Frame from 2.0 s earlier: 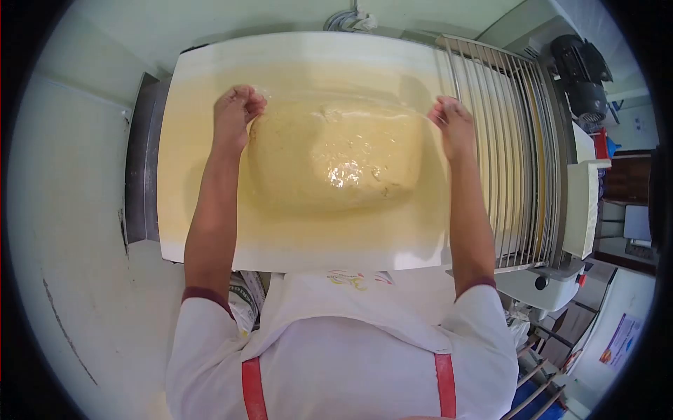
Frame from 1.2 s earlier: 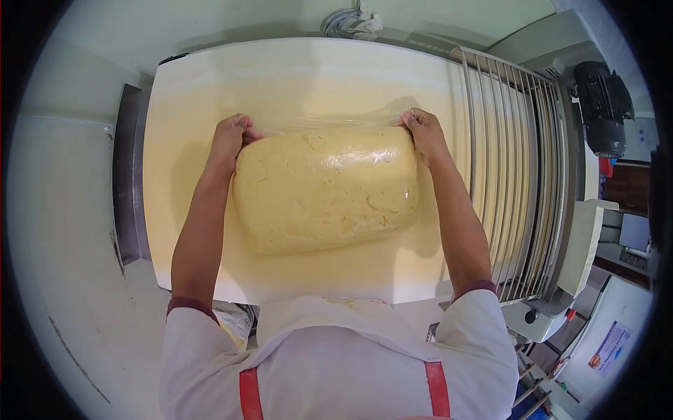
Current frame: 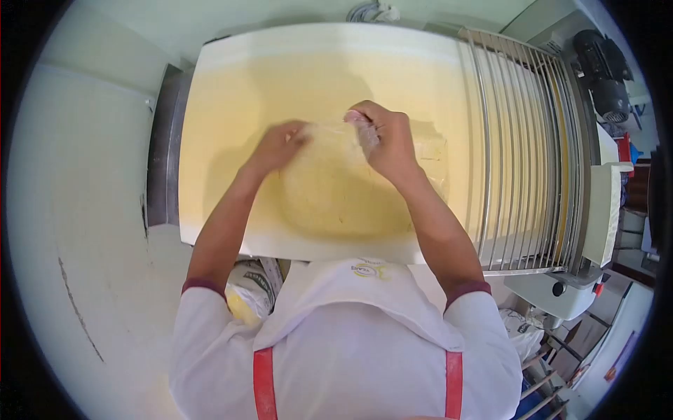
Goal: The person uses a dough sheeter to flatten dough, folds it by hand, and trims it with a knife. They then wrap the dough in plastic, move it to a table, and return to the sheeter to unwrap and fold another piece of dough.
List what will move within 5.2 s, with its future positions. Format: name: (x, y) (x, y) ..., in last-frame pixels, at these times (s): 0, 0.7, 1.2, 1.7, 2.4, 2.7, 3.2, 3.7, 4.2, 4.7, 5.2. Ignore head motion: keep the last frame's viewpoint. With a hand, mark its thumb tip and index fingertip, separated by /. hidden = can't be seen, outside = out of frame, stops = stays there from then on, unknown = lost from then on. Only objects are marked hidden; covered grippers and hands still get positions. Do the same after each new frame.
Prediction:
pale yellow dough block: (355, 183) (355, 183) (355, 183) (355, 192) (359, 162) (359, 162) (359, 162) (359, 162) (359, 162) (346, 155) (415, 169)
clear plastic wrap: (352, 142) (373, 160) (524, 179) (275, 58) (358, 200) (358, 201) (386, 206) (286, 232) (271, 216) (238, 186) (426, 149)
left hand: (314, 141)/(316, 125) (310, 105)/(307, 110) (395, 103)/(406, 79) (329, 261)/(324, 247) (359, 201)/(360, 192) (319, 204)/(318, 201) (299, 198)/(296, 193) (256, 210)/(269, 209) (230, 179)/(242, 194) (191, 131)/(195, 176) (420, 109)/(415, 132)
right hand: (358, 122)/(353, 118) (380, 157)/(378, 139) (528, 165)/(529, 160) (269, 56)/(261, 51) (385, 195)/(384, 184) (400, 194)/(398, 181) (610, 229)/(609, 225) (617, 244)/(615, 237) (558, 244)/(558, 233) (404, 160)/(415, 140) (443, 167)/(426, 149)

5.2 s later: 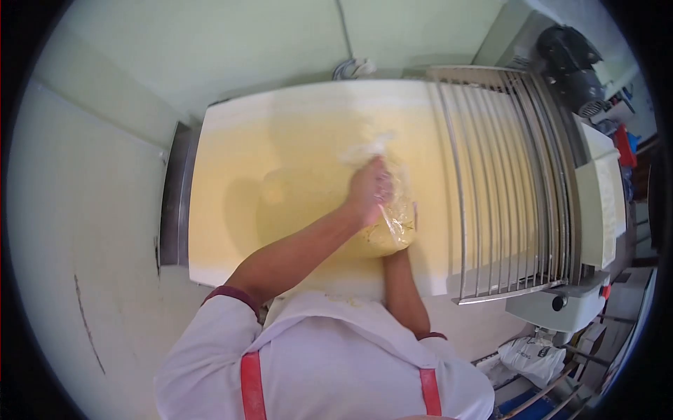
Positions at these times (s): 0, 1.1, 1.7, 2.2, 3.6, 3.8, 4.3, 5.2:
pale yellow dough block: (389, 210) (308, 223) (308, 223) (326, 217) (333, 213) (331, 211) (323, 211) (321, 201)
clear plastic wrap: (383, 189) (176, 345) hidden hidden hidden hidden hidden hidden
left hand: (375, 155)/(370, 176) (192, 348)/(183, 339) (198, 316)/(196, 308) (272, 251)/(275, 249) (253, 229)/(262, 236) (246, 210)/(250, 209) (258, 192)/(259, 190) (255, 198)/(256, 196)
right hand: (407, 204)/(389, 190) (174, 353)/(168, 347) (240, 318)/(233, 305) (383, 237)/(384, 224) (409, 239)/(408, 230) (407, 187)/(407, 176) (402, 176)/(407, 170) (401, 194)/(410, 185)

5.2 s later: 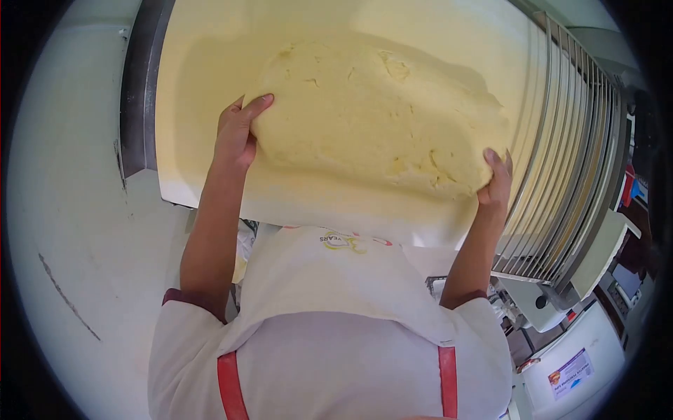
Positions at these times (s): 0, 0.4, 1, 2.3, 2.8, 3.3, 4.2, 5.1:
pale yellow dough block: (376, 113) (379, 110) (398, 106) (446, 125) (390, 104) (326, 105) (317, 88) (383, 83)
left hand: (271, 95)/(269, 87) (273, 128)/(274, 126) (270, 136)/(254, 121) (476, 97)/(478, 90) (320, 27)/(323, 13) (294, 34)/(296, 12) (301, 90)/(307, 41) (394, 116)/(396, 65)
right hand: (487, 149)/(489, 133) (480, 172)/(478, 165) (480, 149)/(498, 144) (503, 148)/(508, 135) (500, 102)/(502, 92) (280, 68)/(286, 26) (256, 109)/(269, 54) (334, 129)/(355, 73)

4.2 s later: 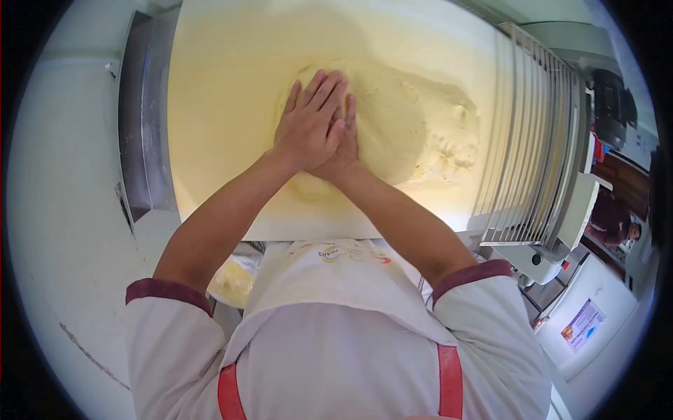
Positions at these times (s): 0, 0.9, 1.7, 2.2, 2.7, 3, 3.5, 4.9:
pale yellow dough block: (379, 131) (398, 125) (411, 136) (426, 143) (421, 135) (433, 142) (449, 138) (447, 148)
left hand: (341, 126)/(343, 83) (411, 138)/(409, 98) (458, 129)/(459, 90) (485, 136)/(486, 97) (487, 139)/(488, 104) (489, 159)/(493, 123) (476, 112)/(480, 84) (491, 116)/(491, 110)
right hand: (292, 142)/(302, 92) (364, 153)/(378, 107) (411, 137)/(426, 94) (442, 146)/(456, 106) (449, 140)/(469, 104) (449, 158)/(467, 123) (481, 182)/(493, 171) (488, 140)/(491, 139)

